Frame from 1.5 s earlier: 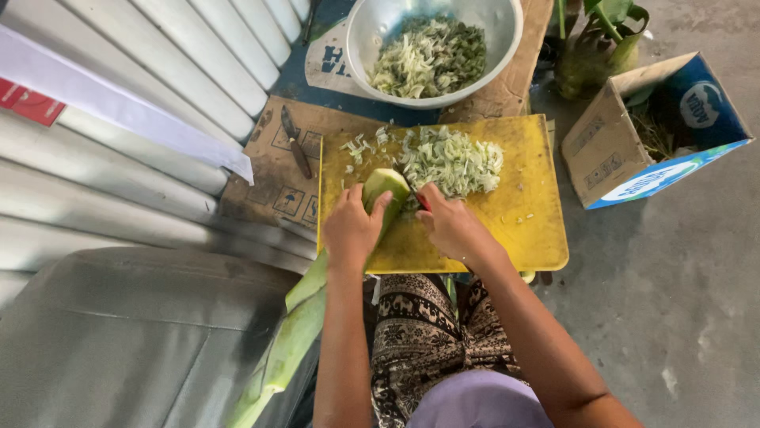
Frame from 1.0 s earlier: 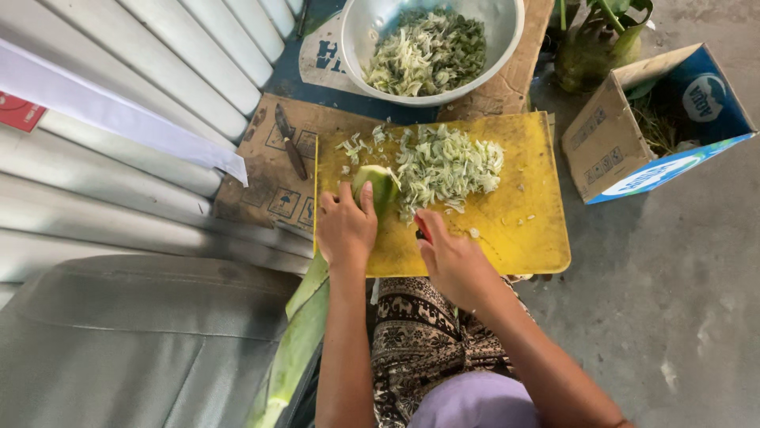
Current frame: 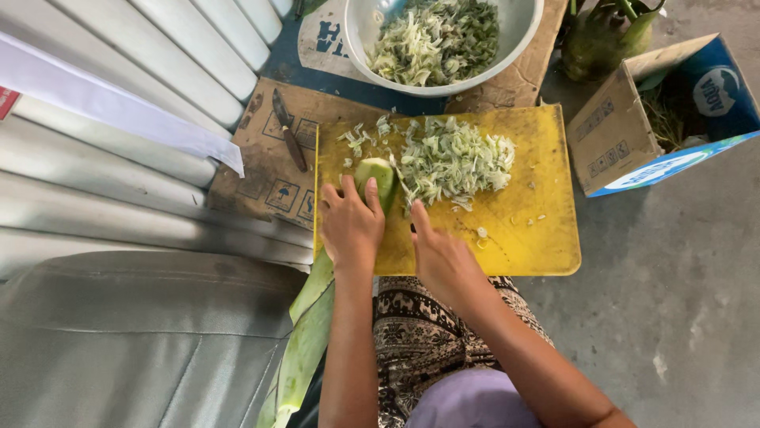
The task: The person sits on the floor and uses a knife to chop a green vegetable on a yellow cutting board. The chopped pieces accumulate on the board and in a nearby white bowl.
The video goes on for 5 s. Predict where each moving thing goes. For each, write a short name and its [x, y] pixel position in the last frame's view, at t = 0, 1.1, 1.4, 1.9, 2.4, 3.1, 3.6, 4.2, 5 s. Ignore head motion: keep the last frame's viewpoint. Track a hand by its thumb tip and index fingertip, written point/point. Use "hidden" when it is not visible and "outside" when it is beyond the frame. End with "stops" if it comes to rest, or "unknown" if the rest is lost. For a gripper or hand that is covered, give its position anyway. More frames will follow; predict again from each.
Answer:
red-handled knife: [407, 197] [427, 203] [426, 208] [396, 179] [412, 207] [408, 201] [419, 191] [404, 179] [423, 203]
left hand: [372, 183]/[348, 184] [395, 205]/[351, 191] [381, 192]/[344, 182] [377, 191]/[339, 184] [378, 188]/[345, 185] [381, 191]/[343, 186] [388, 194]/[349, 185] stops
right hand: [417, 234]/[419, 204] [435, 227]/[437, 200] [429, 233]/[430, 200] [405, 217]/[402, 184] [419, 242]/[418, 206] [416, 236]/[416, 201] [432, 218]/[428, 189] [412, 207]/[408, 174] [434, 230]/[431, 204]

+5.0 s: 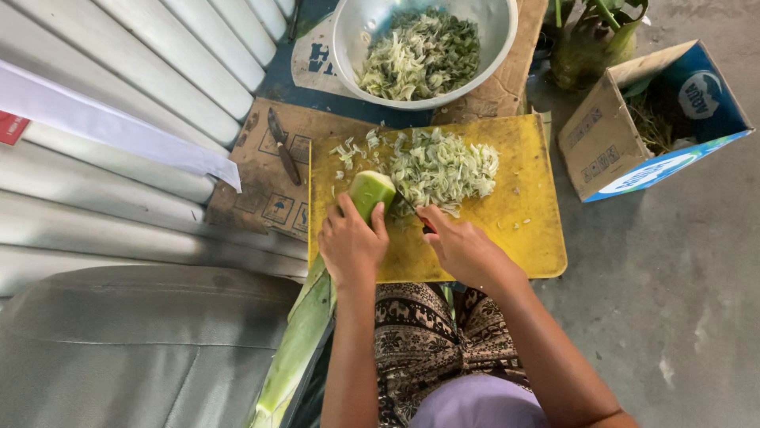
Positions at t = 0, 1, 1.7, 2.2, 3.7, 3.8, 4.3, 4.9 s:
long green vegetable stalk: [316, 297] [307, 301] [312, 302] [302, 314] [311, 312] [309, 311] [311, 311] [316, 311]
red-handled knife: [414, 210] [388, 191] [406, 208] [413, 216] [388, 197] [396, 205] [388, 197] [387, 194]
left hand: [379, 204]/[342, 199] [378, 220]/[334, 198] [384, 218]/[335, 195] [380, 220]/[338, 209] [376, 210]/[334, 200] [381, 216]/[341, 202] [379, 209]/[335, 196] [377, 207]/[334, 201]
right hand: [427, 236]/[423, 210] [399, 224]/[396, 193] [417, 239]/[415, 215] [424, 249]/[423, 218] [394, 229]/[392, 202] [406, 235]/[403, 207] [403, 231]/[393, 201] [400, 233]/[389, 202]

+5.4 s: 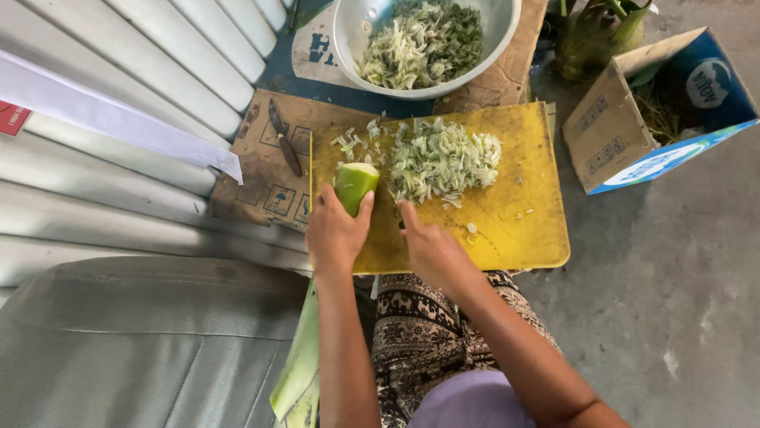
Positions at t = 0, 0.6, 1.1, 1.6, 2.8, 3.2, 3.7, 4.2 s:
red-handled knife: [398, 201] [393, 193] [406, 201] [382, 183] [385, 186] [408, 211] [408, 202] [398, 184]
left hand: [370, 195]/[329, 190] [376, 205]/[334, 190] [384, 207]/[339, 193] [383, 207]/[342, 194] [381, 209]/[342, 191] [384, 209]/[345, 194] [386, 204]/[340, 191] [386, 206]/[339, 188]
right hand: [413, 233]/[403, 204] [405, 224]/[397, 193] [413, 224]/[402, 190] [390, 206]/[384, 175] [388, 207]/[381, 175] [417, 235]/[410, 201] [412, 221]/[403, 188] [408, 204]/[402, 180]

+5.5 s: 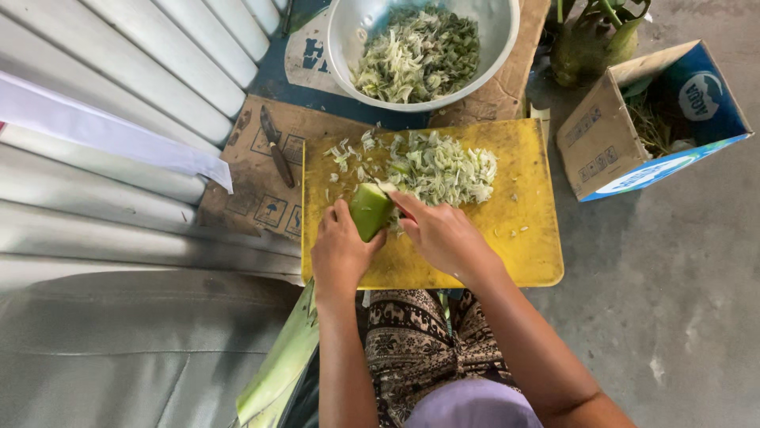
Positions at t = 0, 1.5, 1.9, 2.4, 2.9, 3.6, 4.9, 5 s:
red-handled knife: [392, 196] [372, 193] [387, 211] [395, 202] [379, 196] [382, 196] [392, 207] [383, 197]
left hand: [385, 232]/[343, 203] [366, 200]/[327, 209] [367, 201]/[329, 207] [377, 204]/[331, 200] [369, 205]/[328, 199] [374, 204]/[334, 203] [376, 206]/[339, 203] [375, 210]/[339, 207]
right hand: [402, 222]/[394, 190] [376, 219]/[373, 184] [397, 246]/[395, 214] [404, 228]/[402, 199] [388, 223]/[383, 207] [391, 228]/[388, 204] [401, 242]/[398, 210] [392, 232]/[390, 204]

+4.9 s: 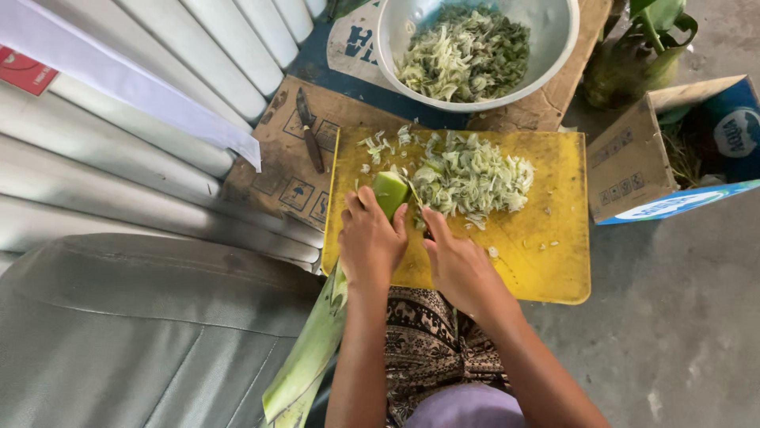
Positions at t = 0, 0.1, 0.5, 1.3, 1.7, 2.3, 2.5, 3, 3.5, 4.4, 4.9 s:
long green vegetable stalk: [331, 297] [330, 298] [331, 300] [330, 299] [330, 300] [332, 308] [332, 315] [314, 329] [307, 323] [314, 303] [312, 303]
red-handled knife: [422, 207] [413, 196] [424, 217] [428, 223] [413, 193] [410, 189] [423, 219] [441, 221] [442, 224] [410, 192] [409, 207]
left hand: [403, 204]/[366, 196] [402, 208]/[366, 199] [402, 206]/[363, 198] [399, 206]/[361, 196] [401, 205]/[364, 199] [401, 201]/[362, 198] [402, 195]/[357, 185] [412, 210]/[360, 180] [385, 193]/[351, 192] [383, 191]/[361, 196] [384, 191]/[360, 196]
right hand: [427, 243]/[427, 211] [417, 232]/[419, 204] [424, 245]/[425, 209] [434, 259]/[433, 226] [417, 232]/[418, 200] [409, 217]/[411, 194] [429, 246]/[428, 219] [445, 235]/[439, 216] [445, 242]/[442, 208] [410, 205]/[405, 176] [412, 233]/[409, 202]

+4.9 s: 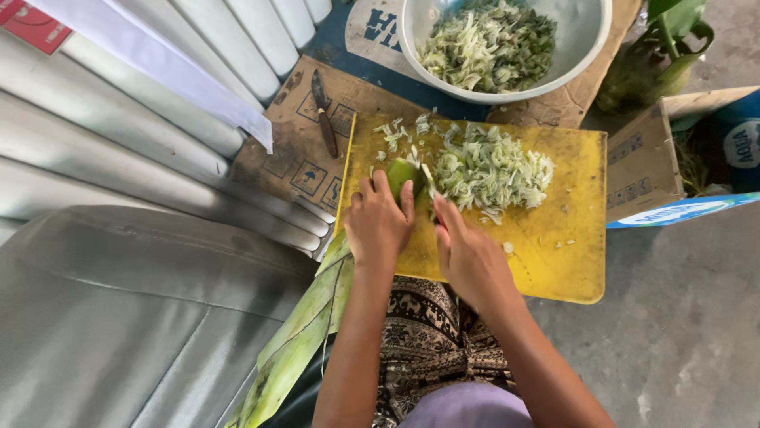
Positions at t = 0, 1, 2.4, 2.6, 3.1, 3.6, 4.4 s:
long green vegetable stalk: [328, 291] [328, 286] [334, 271] [324, 273] [332, 271] stops
red-handled knife: [435, 200] [462, 207] [456, 194] [453, 205] [467, 216] [470, 203] [479, 221]
right hand: [436, 227]/[435, 194] [470, 233]/[466, 202] [460, 231]/[463, 193] [461, 241]/[462, 205] [475, 253]/[475, 217] [476, 229]/[477, 198] [484, 254]/[485, 219]

